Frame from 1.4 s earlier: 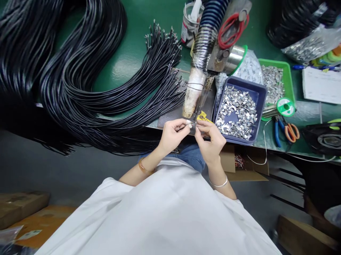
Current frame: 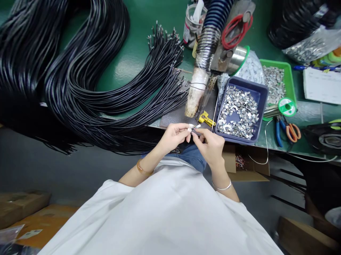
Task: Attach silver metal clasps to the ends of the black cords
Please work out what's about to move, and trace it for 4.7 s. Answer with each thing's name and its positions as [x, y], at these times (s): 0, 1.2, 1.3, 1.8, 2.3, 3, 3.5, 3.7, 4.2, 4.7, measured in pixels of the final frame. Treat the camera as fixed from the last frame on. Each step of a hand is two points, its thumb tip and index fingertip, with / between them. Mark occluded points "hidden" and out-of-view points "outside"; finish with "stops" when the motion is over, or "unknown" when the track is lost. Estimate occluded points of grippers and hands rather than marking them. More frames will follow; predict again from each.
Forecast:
black cord: [185, 130] [186, 131] [186, 130] [185, 126] [184, 128] [187, 153] hidden hidden hidden hidden
silver metal clasp: [194, 130] [196, 127] [197, 126] [197, 123] [197, 126] [195, 157] hidden hidden hidden hidden
black cord: hidden hidden hidden hidden hidden hidden hidden hidden [131, 92] [187, 136]
left hand: [197, 130]/[198, 132] [192, 129]/[196, 129] [193, 129]/[196, 128] [195, 125]/[195, 125] [194, 127]/[194, 128] [193, 156]/[192, 158] [159, 106]/[155, 101] [155, 109]/[155, 104] [140, 109]/[144, 109] [204, 142]/[202, 142]
right hand: [195, 132]/[195, 133] [199, 130]/[198, 131] [199, 130]/[198, 131] [200, 126]/[198, 127] [199, 130]/[199, 131] [225, 133]/[226, 134] [210, 136]/[213, 134] [220, 134]/[223, 136] [233, 124]/[232, 128] [234, 123]/[232, 125]

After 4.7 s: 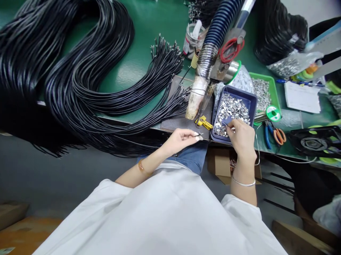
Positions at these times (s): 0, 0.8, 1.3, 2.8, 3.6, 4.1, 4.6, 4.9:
black cord: [188, 137] [186, 134] [188, 134] [185, 132] [185, 129] [186, 127] stops
silver metal clasp: hidden [235, 121] [198, 132] [197, 132] [197, 130] [197, 126] stops
left hand: [204, 142]/[201, 142] [196, 133]/[193, 139] [200, 133]/[193, 142] [198, 135]/[193, 135] [200, 130]/[195, 132] [200, 127]/[195, 128] stops
right hand: [229, 126]/[227, 128] [233, 123]/[235, 126] [200, 133]/[199, 132] [201, 135]/[200, 134] [204, 135]/[202, 135] [200, 133]/[199, 134] [200, 130]/[199, 133] [200, 130]/[200, 132]

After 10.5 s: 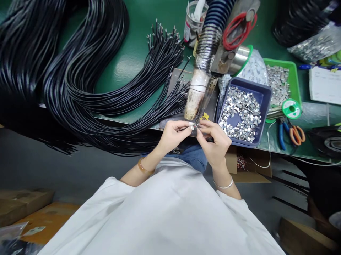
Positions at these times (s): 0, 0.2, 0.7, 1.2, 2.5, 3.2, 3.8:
black cord: [183, 127] [183, 129] [182, 135] [180, 137] [184, 128] [185, 129] [185, 132]
silver metal clasp: [196, 125] [195, 128] [197, 133] [193, 134] [198, 126] [197, 127] [198, 131]
left hand: [196, 130]/[197, 129] [194, 130]/[195, 129] [195, 135]/[193, 139] [193, 137]/[196, 137] [197, 129]/[195, 129] [197, 130]/[195, 131] [195, 133]/[195, 135]
right hand: [199, 130]/[198, 132] [199, 132]/[198, 134] [202, 133]/[201, 133] [194, 135]/[194, 137] [199, 131]/[199, 133] [199, 132]/[198, 134] [203, 132]/[202, 134]

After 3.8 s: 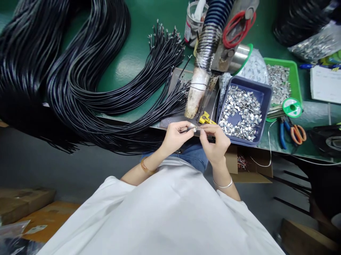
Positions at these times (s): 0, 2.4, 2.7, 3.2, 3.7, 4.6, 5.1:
black cord: hidden [175, 116] [183, 126] [187, 162] [183, 132] [184, 133] [184, 135]
silver metal clasp: hidden hidden hidden [238, 125] [199, 129] [195, 131] [196, 132]
left hand: [196, 131]/[196, 133] [177, 116]/[175, 109] [184, 125]/[181, 123] [196, 172]/[192, 171] [196, 133]/[191, 136] [199, 137]/[193, 136] [195, 135]/[195, 137]
right hand: [203, 131]/[203, 132] [232, 123]/[233, 126] [234, 124]/[235, 126] [236, 125]/[238, 129] [203, 136]/[201, 136] [197, 133]/[196, 133] [198, 134]/[197, 134]

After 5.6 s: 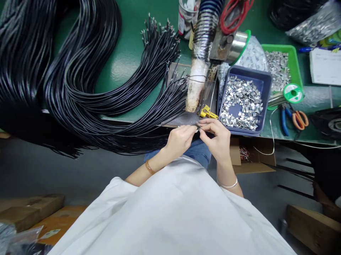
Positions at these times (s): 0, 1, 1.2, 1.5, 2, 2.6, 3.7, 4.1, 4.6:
black cord: [193, 129] [187, 128] [187, 124] [186, 124] [187, 122] stops
silver metal clasp: [198, 127] [197, 128] [196, 126] [198, 125] [198, 122] [198, 118] stops
left hand: [196, 131]/[197, 136] [203, 131]/[196, 130] [202, 128]/[195, 128] [201, 126]/[196, 126] [203, 123]/[198, 123] [203, 119]/[198, 121] [202, 118]/[196, 122] [201, 118]/[197, 120] [201, 122]/[198, 121]
right hand: [201, 129]/[200, 132] [200, 130]/[199, 130] [207, 126]/[206, 126] [204, 130]/[202, 129] [202, 127]/[201, 129] [202, 123]/[201, 125] stops

